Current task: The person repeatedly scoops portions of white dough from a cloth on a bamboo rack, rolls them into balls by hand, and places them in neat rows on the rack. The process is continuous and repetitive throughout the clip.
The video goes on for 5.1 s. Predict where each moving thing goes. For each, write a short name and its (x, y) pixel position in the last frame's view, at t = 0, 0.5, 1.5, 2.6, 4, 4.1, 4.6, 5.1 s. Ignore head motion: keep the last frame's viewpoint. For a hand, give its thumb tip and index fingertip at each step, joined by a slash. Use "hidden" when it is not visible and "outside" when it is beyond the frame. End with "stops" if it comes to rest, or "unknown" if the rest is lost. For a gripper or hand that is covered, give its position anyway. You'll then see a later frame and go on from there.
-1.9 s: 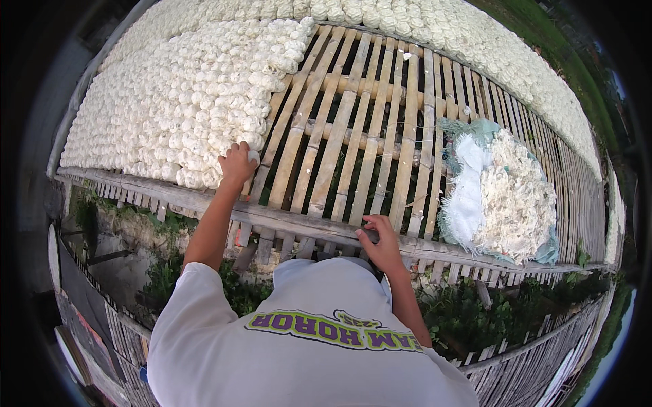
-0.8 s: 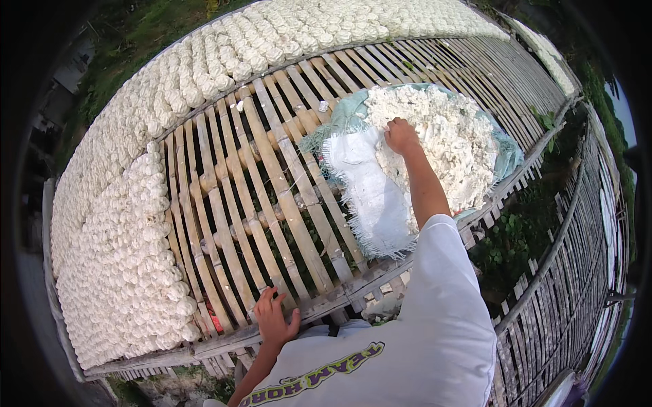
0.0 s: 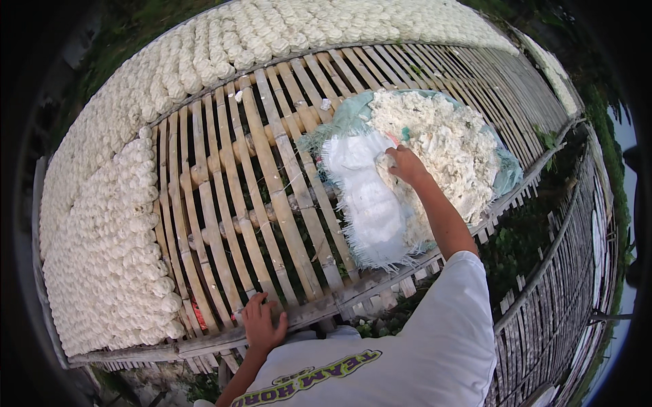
white dough ball: hidden hidden hidden (378, 199) (269, 308) (261, 320) (255, 321) (259, 328)
frayed white cloth: (367, 198) (367, 198) (367, 198) (361, 188) (357, 214) stops
left hand: (283, 316)/(274, 305) (283, 314)/(276, 306) (282, 309)/(276, 303) (282, 308)/(276, 302) (234, 284)/(266, 272) (236, 283)/(268, 276) (230, 287)/(265, 283) (231, 288)/(270, 286)
right hand: (390, 171)/(387, 151) (405, 158)/(412, 151) (395, 201)/(397, 182) (376, 184)/(377, 185) (248, 319)/(244, 305) (249, 325)/(244, 312) (243, 330)/(233, 314) (246, 339)/(238, 325)

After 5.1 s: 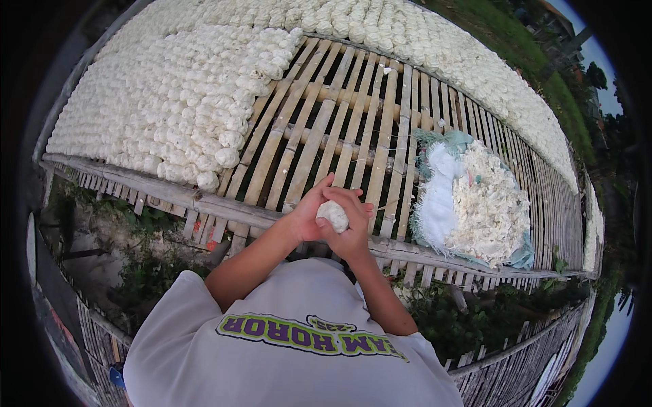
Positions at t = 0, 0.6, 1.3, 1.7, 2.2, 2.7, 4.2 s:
white dough ball: (332, 217) (329, 209) (332, 208) (325, 209) (320, 208) (289, 198) (227, 172)
left hand: (330, 173)/(362, 193) (317, 175)/(344, 185) (313, 172)/(342, 184) (314, 174)/(342, 183) (315, 176)/(339, 189) (286, 178)/(305, 185) (230, 182)/(221, 162)
right hand: (321, 214)/(327, 197) (316, 208)/(330, 191) (309, 208)/(323, 188) (305, 213)/(321, 188) (306, 206)/(319, 190) (297, 217)/(308, 185) (324, 217)/(329, 204)

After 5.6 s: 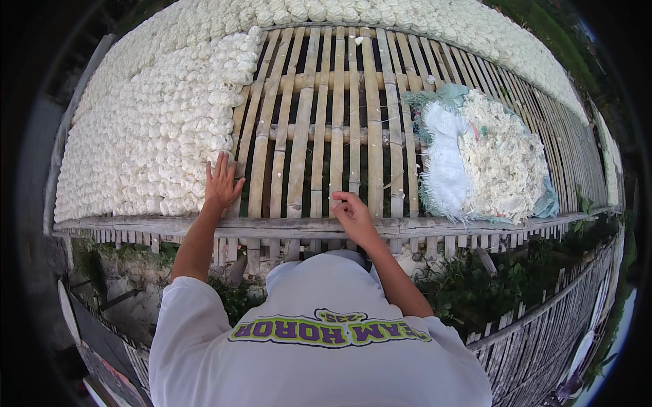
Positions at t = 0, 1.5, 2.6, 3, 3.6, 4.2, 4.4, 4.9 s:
white dough ball: hidden hidden (442, 172) (453, 175) (346, 204) (341, 203) (334, 202) (320, 217)
left hand: (242, 179)/(234, 161) (344, 226)/(342, 213) (348, 222)/(345, 214) (351, 219)/(347, 210) (337, 170)/(371, 171) (330, 171)/(366, 176) (326, 170)/(357, 176) (312, 190)/(327, 196)
right hand: (332, 205)/(333, 196) (456, 150)/(460, 140) (438, 170)/(442, 165) (455, 164)/(453, 164) (351, 205)/(357, 180) (327, 205)/(340, 176) (334, 198)/(336, 177) (455, 151)/(463, 141)

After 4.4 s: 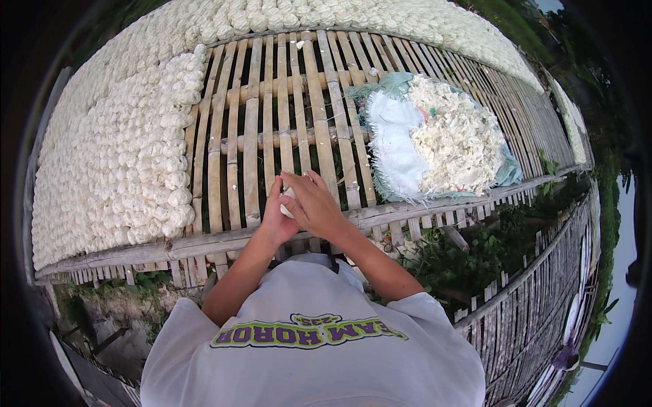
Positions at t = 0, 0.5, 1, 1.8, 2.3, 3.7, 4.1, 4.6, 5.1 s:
white dough ball: (288, 203) (278, 221) stops
small green leaf: hidden hidden hidden hidden hidden hidden (427, 161) (430, 170) (443, 164)
left hand: (277, 175)/(307, 175) (267, 196)/(282, 199) stops
right hand: (286, 199)/(285, 178) (407, 137)/(412, 126) (411, 150)/(414, 143) (409, 152)/(413, 139) (410, 159)/(420, 149) (423, 167)/(435, 157) (427, 163)/(430, 159) (425, 171)/(428, 167) (440, 160)/(440, 162)

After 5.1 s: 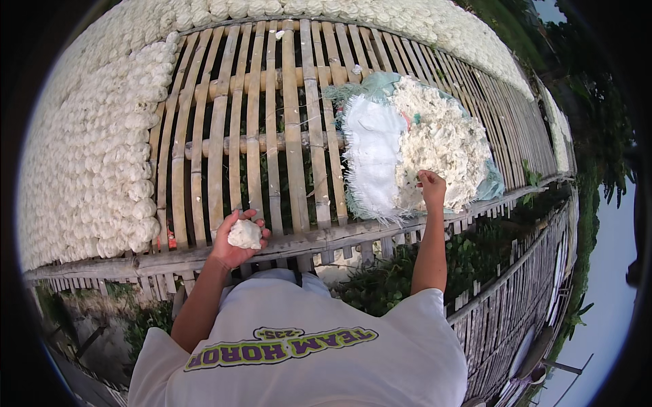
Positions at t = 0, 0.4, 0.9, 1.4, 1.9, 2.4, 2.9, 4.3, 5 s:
small piece of white dough: hidden hidden hidden hidden hidden hidden (404, 182) hidden (394, 162)
small green leaf: (423, 175) (409, 164) (378, 128) stops
right hand: (420, 171)/(419, 172) (407, 163)/(408, 159) (402, 170)/(406, 159) (412, 164)/(410, 161) (393, 185)/(397, 169) (404, 181)/(409, 171) (403, 193)/(412, 175) (380, 177)/(390, 167) (388, 170)/(397, 155)

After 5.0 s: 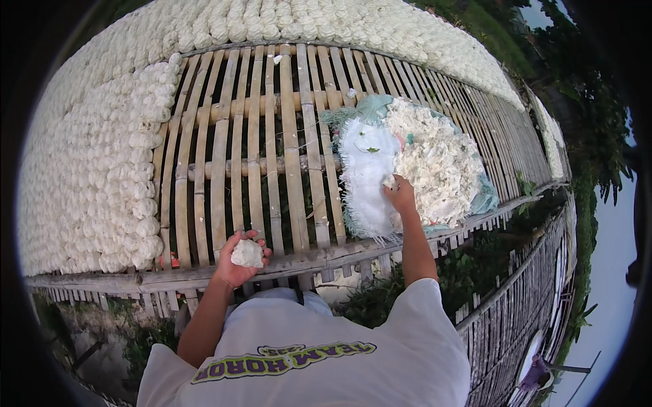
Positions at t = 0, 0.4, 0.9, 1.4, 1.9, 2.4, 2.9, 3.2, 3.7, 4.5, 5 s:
white dough ball: (248, 254) (280, 226) (278, 234) (273, 239) (271, 236) (260, 244) (240, 248) (245, 251) (246, 254) (253, 247) (259, 246)
small piece of white dough: (389, 182) (299, 213) hidden hidden hidden hidden hidden hidden hidden hidden hidden
left hand: (238, 231)/(254, 233) (268, 201)/(284, 208) (251, 200)/(291, 204) (248, 208)/(285, 210) (237, 214)/(275, 215) (232, 211)/(264, 212) (232, 220)/(251, 223) (235, 227)/(249, 233) (238, 228)/(251, 237) (244, 227)/(258, 232) (249, 214)/(275, 225)
right hand: (384, 191)/(392, 175) (299, 230)/(304, 202) (261, 238)/(268, 207) (248, 245)/(256, 219) (243, 250)/(253, 222) (237, 255)/(247, 236) (255, 242)/(253, 218) (328, 206)/(323, 199) (334, 215)/(325, 203) (309, 220)/(311, 216) (257, 249)/(252, 237)

